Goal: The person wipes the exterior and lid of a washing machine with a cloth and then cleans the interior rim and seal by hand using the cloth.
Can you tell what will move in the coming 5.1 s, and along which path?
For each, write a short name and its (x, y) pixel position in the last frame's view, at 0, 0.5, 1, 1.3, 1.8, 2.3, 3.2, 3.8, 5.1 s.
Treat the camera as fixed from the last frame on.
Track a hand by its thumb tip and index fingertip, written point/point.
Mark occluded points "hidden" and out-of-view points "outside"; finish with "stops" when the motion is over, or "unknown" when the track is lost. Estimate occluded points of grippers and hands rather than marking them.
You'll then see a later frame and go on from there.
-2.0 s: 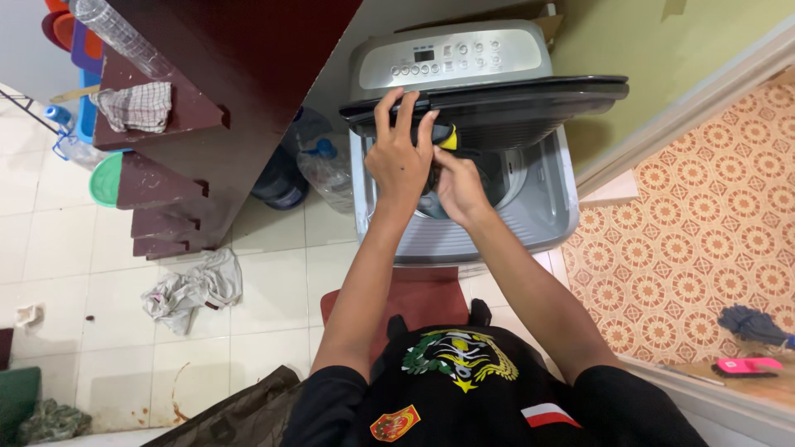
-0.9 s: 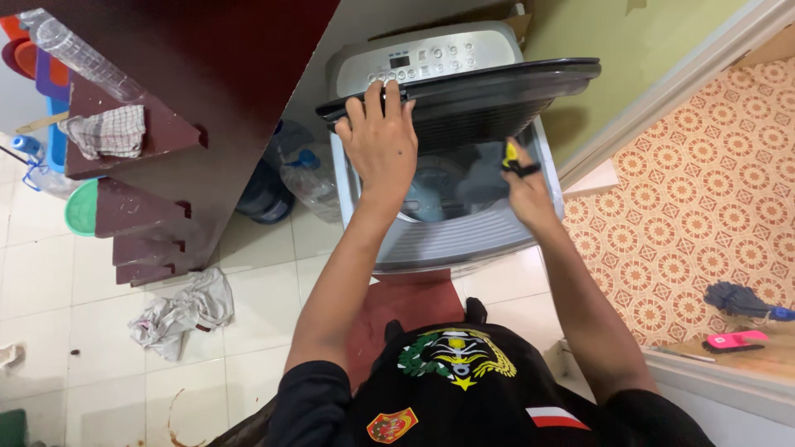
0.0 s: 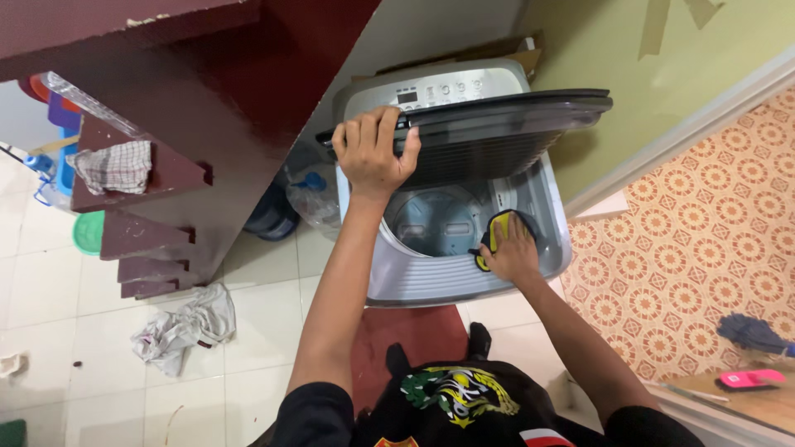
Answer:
grey and yellow cloth: (504, 232) (493, 242) (499, 251) (516, 249) (510, 270) (515, 264) (529, 265) (532, 239) (455, 274)
left hand: (413, 126)/(394, 113) (414, 123)/(397, 107) (419, 122)/(400, 106) (415, 121)/(396, 106) (412, 119)/(395, 102) (413, 114)/(394, 98) (412, 111)/(393, 94) (415, 106)/(398, 90) (413, 117)/(396, 100)
right hand: (482, 245)/(499, 220) (465, 264)/(486, 229) (499, 257)/(502, 247) (539, 224)/(534, 215) (523, 228)/(520, 236) (473, 280)/(495, 251) (487, 261)/(526, 238) (503, 240)/(516, 214) (412, 256)/(434, 245)

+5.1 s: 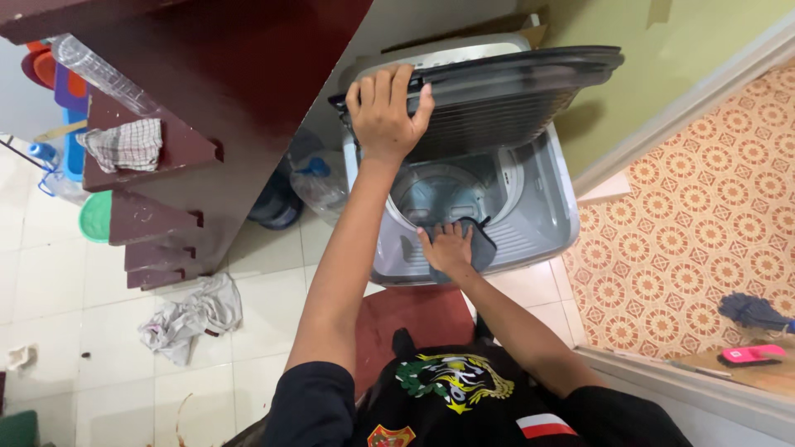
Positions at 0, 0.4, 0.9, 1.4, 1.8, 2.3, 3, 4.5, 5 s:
grey and yellow cloth: (462, 247) (482, 254) (445, 253) (439, 258) (439, 258) (433, 253) (367, 244) (342, 197) (340, 199)
black washing machine lid: (479, 97) (482, 102) (482, 105) (480, 106) (471, 108) (460, 111) (454, 103) (443, 108) (444, 120)
left hand: (423, 81)/(406, 64) (425, 97)/(407, 80) (422, 99)/(405, 82) (422, 106)/(405, 88) (419, 108)/(403, 88) (458, 222)/(431, 192) (401, 248)/(382, 227) (349, 180)/(329, 172) (351, 185)/(325, 173)
right hand: (419, 231)/(440, 222) (467, 281)/(459, 241) (419, 255)/(433, 230) (498, 145)/(496, 134) (480, 82)/(491, 65) (468, 86)/(485, 82) (469, 81)/(480, 78) (469, 88)/(477, 88) (463, 92)/(474, 89)

